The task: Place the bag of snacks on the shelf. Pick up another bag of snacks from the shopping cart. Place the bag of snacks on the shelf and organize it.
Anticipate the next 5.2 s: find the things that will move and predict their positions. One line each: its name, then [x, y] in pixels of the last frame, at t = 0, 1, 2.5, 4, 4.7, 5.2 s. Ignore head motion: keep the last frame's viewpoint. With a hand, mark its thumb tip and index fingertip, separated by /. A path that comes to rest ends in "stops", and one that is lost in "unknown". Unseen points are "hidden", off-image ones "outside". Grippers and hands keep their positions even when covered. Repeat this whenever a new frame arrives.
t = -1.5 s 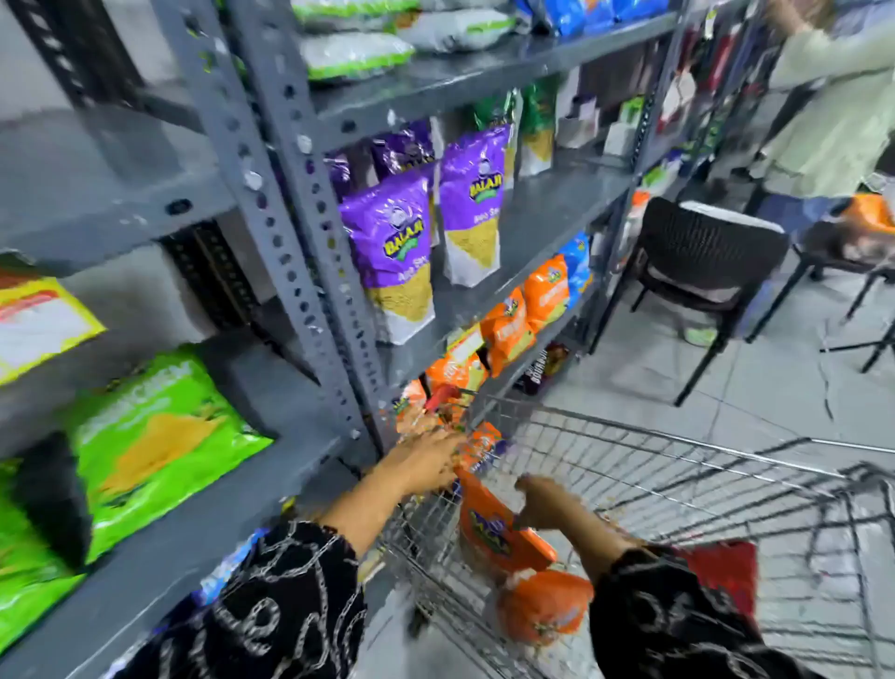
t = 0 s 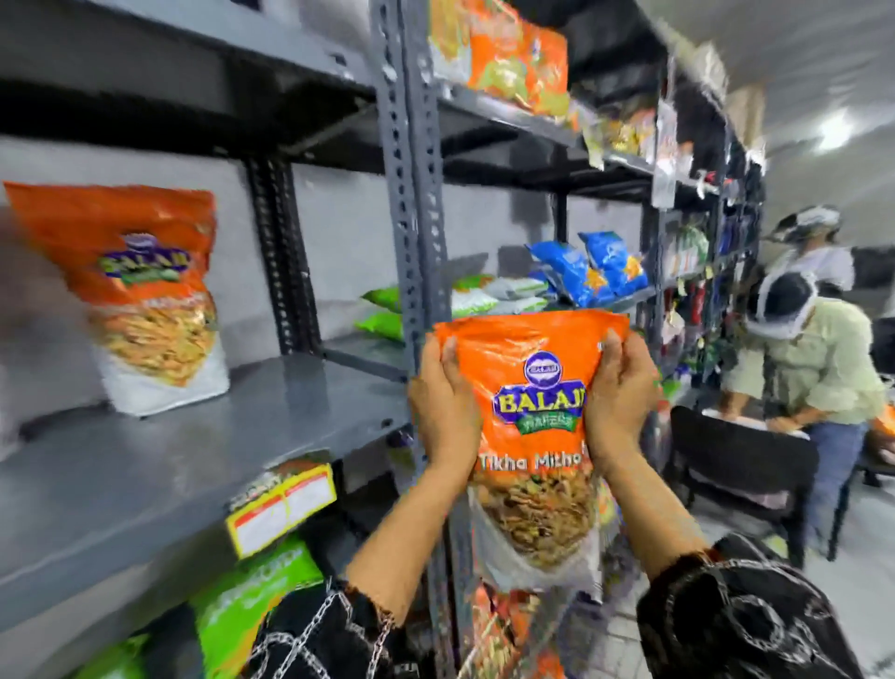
orange Balaji Tikha Mitha Mix bag: [536, 448] outside hidden hidden outside outside
orange Balaji Tikha Mitha Mix bag: outside outside outside [589, 516] [270, 293] [248, 294]
left hand: [440, 340]/[441, 336] outside outside/[620, 636] [495, 406]/[509, 410] [132, 161]/[172, 190] [134, 190]/[146, 193]
right hand: [613, 335]/[599, 360] outside [640, 639]/[642, 642] [670, 383]/[651, 404] [359, 136]/[357, 169] [308, 179]/[299, 197]

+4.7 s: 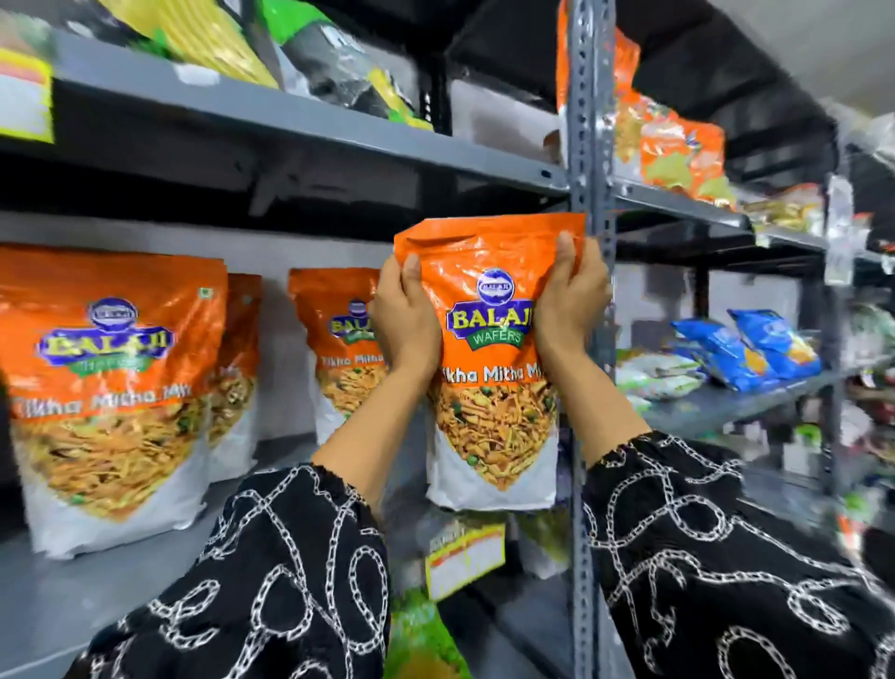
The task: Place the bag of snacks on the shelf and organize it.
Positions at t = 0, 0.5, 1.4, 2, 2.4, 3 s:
orange Balaji Tikha Mitha Mix bag: [112, 399] [112, 399] [126, 387] [167, 386] [159, 388] [159, 388]
orange Balaji Tikha Mitha Mix bag: [492, 361] [444, 357] [445, 356] [445, 356] [445, 356] [385, 355]
left hand: [406, 258]/[422, 277] [379, 274]/[381, 275] [26, 445]/[8, 463] [101, 440]/[107, 442] [237, 416]/[212, 408] [405, 433]/[337, 425]
right hand: [572, 236]/[560, 260] [500, 265]/[487, 278] [192, 435]/[193, 443] [233, 427]/[246, 440] [365, 399]/[396, 382] [430, 394]/[428, 401]

